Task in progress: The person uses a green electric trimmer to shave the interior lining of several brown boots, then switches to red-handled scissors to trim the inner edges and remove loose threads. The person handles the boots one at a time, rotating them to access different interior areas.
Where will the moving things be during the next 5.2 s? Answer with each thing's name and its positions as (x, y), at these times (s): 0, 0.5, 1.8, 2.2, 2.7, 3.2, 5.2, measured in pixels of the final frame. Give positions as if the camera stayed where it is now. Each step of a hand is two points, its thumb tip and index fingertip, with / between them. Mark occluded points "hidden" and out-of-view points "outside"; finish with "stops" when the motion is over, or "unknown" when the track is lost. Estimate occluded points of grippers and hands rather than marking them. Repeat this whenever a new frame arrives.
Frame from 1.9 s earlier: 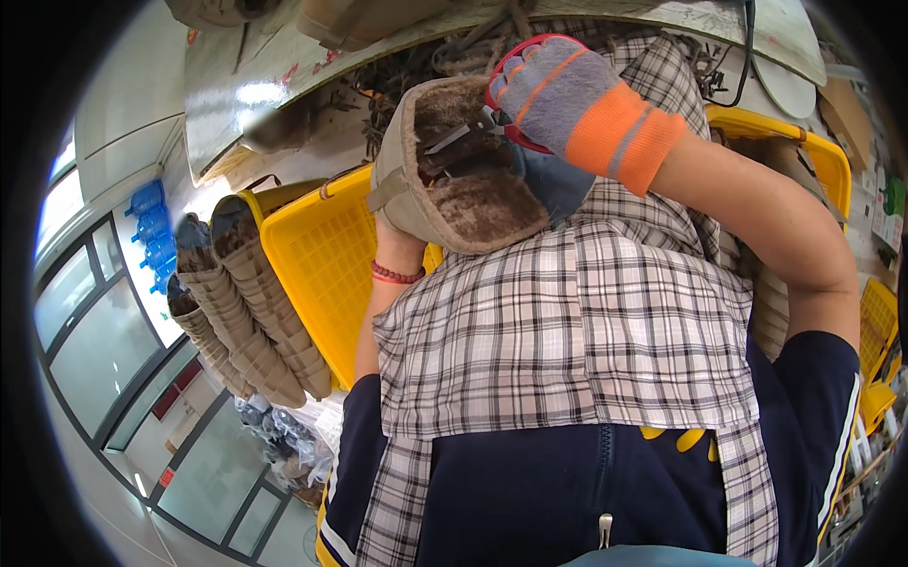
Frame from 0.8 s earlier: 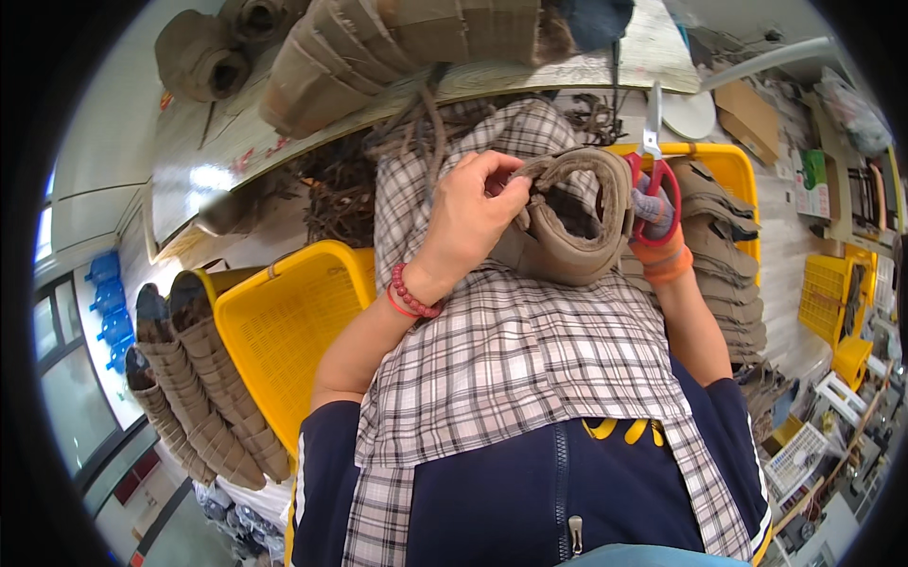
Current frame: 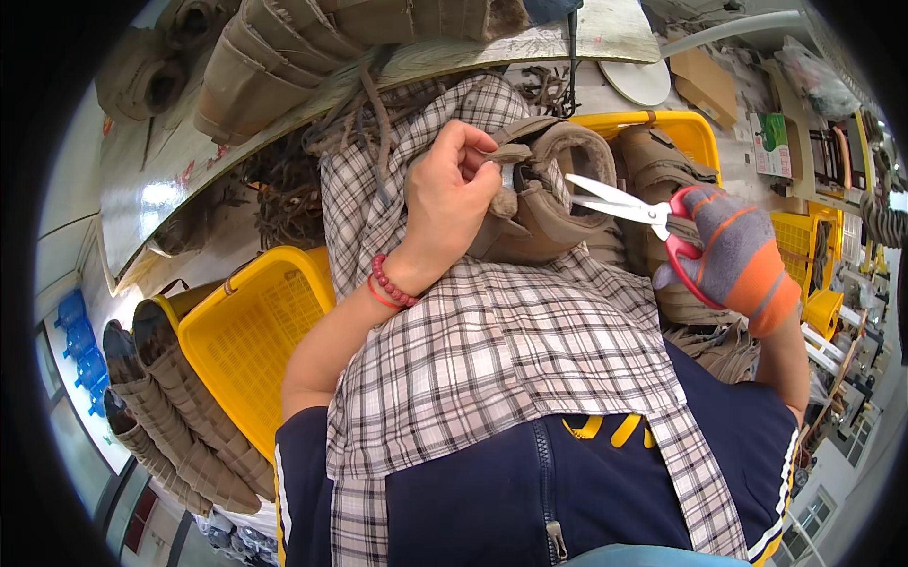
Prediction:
red-handled scissors: (653, 217) (641, 232) (663, 111) (709, 63) (722, 118) (685, 32) (686, 43)
brown fur-lined boot upper: (539, 191) (538, 190) (556, 142) (681, 60) (670, 110) (656, 31) (635, 12)
left hand: (493, 166)/(491, 151) (484, 183)/(482, 163) (505, 119)/(500, 99) outside (536, 22)/(545, 17) (526, 64)/(540, 31) (526, 31)/(523, 11)
right hand: (679, 239)/(683, 206) (672, 258)/(676, 231) (609, 151)/(587, 99) (661, 48)/(687, 48) (671, 98)/(691, 105) (646, 19)/(665, 18) (673, 22)/(691, 36)

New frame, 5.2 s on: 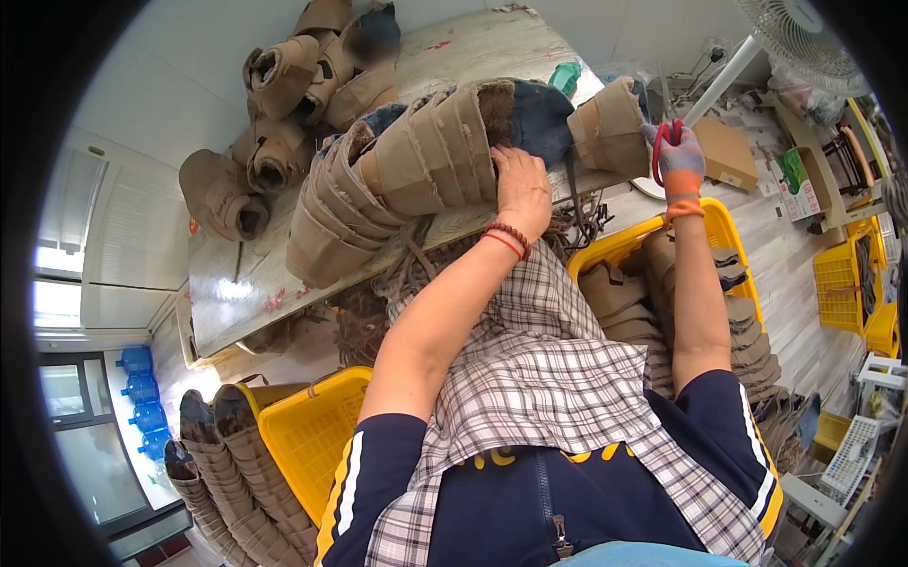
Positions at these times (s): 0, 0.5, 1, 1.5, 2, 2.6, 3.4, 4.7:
red-handled scissors: (664, 139) (634, 127) (560, 110) (526, 95) (600, 161) (632, 197) (473, 332) (442, 364)
brown fur-lined boot upper: (613, 128) (603, 128) (544, 132) (512, 131) (533, 129) stops
brown fur-lined boot upper: (223, 196) (223, 196) (223, 196) (223, 196) (210, 202) (211, 259) (420, 364) (425, 370)
nested stack of brown boot uppers: (411, 167) (411, 167) (412, 165) (399, 183) (419, 199) stops
left hand: (528, 179)/(523, 160) (552, 296)/(576, 277) (408, 130)/(397, 122) (428, 136)/(408, 116) (249, 222)/(214, 225) (194, 299)/(185, 285) (394, 400)/(401, 387) (409, 405)/(407, 393)
right hand: (645, 125)/(667, 127) (613, 123)/(617, 119) (525, 131)/(532, 111) (514, 118)/(505, 108) (593, 156)/(574, 151) (622, 207)/(610, 202) (493, 335)/(488, 315) (468, 355)/(463, 342)

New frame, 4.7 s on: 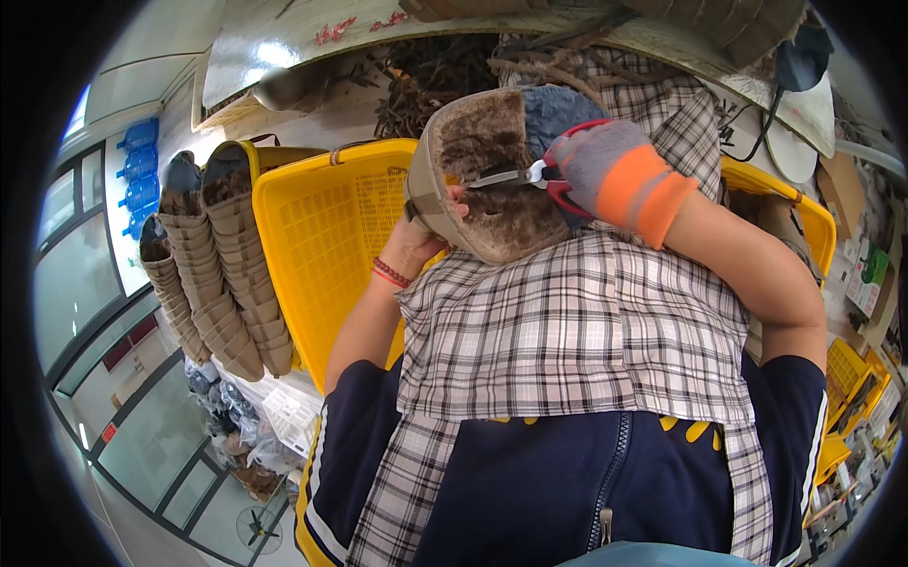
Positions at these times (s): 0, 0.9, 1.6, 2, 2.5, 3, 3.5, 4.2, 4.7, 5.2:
red-handled scissors: (536, 174) (532, 137) (531, 140) (535, 135) (537, 135) (535, 132) (650, 101) (785, 15) (822, 137) (814, 157)
brown fur-lined boot upper: (494, 173) (489, 155) (486, 153) (490, 154) (489, 155) (491, 154) (591, 113) (750, 26) (773, 62) (773, 62)
brown fur-lined boot upper: outside outside outside outside outside outside outside outside outside (232, 22)
nested stack of brown boot uppers: (610, 10) (610, 10) (610, 10) (610, 10) (610, 10) (610, 10) (610, 10) outside outside outside
left hand: (457, 206)/(459, 191) (426, 155)/(441, 145) (427, 155)/(440, 143) (427, 154)/(441, 142) (428, 153)/(441, 142) (430, 154)/(444, 146) (524, 79)/(540, 68) outside outside (188, 62)/(211, 34)
right hand: (577, 181)/(576, 162) (572, 130)/(570, 118) (568, 148)/(578, 130) (568, 136)/(573, 117) (577, 127)/(577, 117) (575, 131)/(578, 117) (575, 168)/(590, 100) (765, 15)/outside (827, 138)/(799, 111) (810, 170)/(785, 139)

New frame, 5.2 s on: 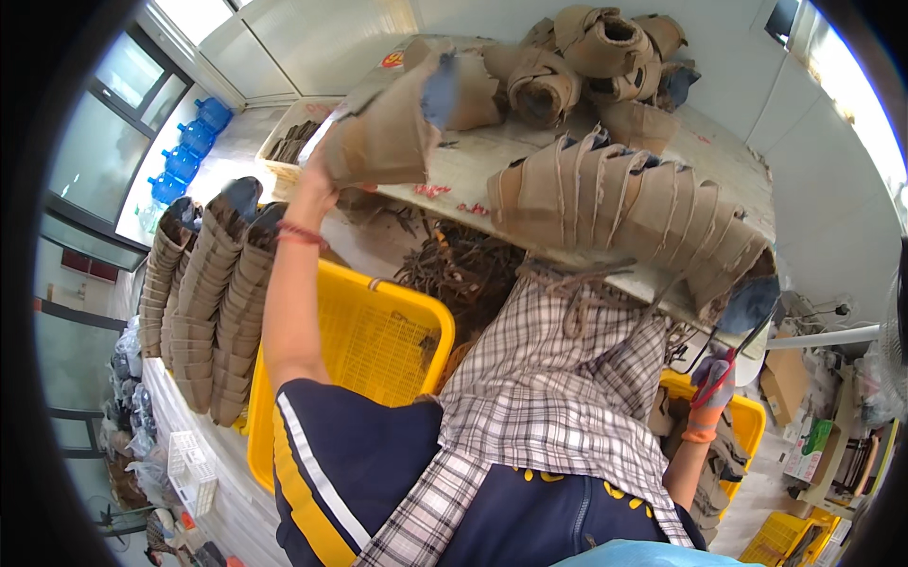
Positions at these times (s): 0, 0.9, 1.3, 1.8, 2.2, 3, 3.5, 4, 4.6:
red-handled scissors: (732, 354) (565, 340) (560, 334) (557, 333) (564, 349) (537, 361) (581, 375) (570, 390) (581, 381)
brown fur-lined boot upper: (390, 130) (511, 335) (513, 339) (515, 340) (514, 329) (500, 349) (514, 352) stops
left hand: (351, 133)/(372, 124) (472, 314)/(475, 310) (481, 310)/(482, 306) (480, 312)/(482, 304) (472, 344)/(479, 339) (466, 354)/(471, 340) (477, 356)/(480, 341) stops
right hand: (726, 363)/(713, 345) (578, 350)/(588, 334) (581, 342)/(587, 327) (585, 338)/(582, 322) (579, 363)/(588, 344) (563, 368)/(564, 362) (586, 407)/(607, 372) (584, 408)/(597, 389) (583, 412)/(603, 376)

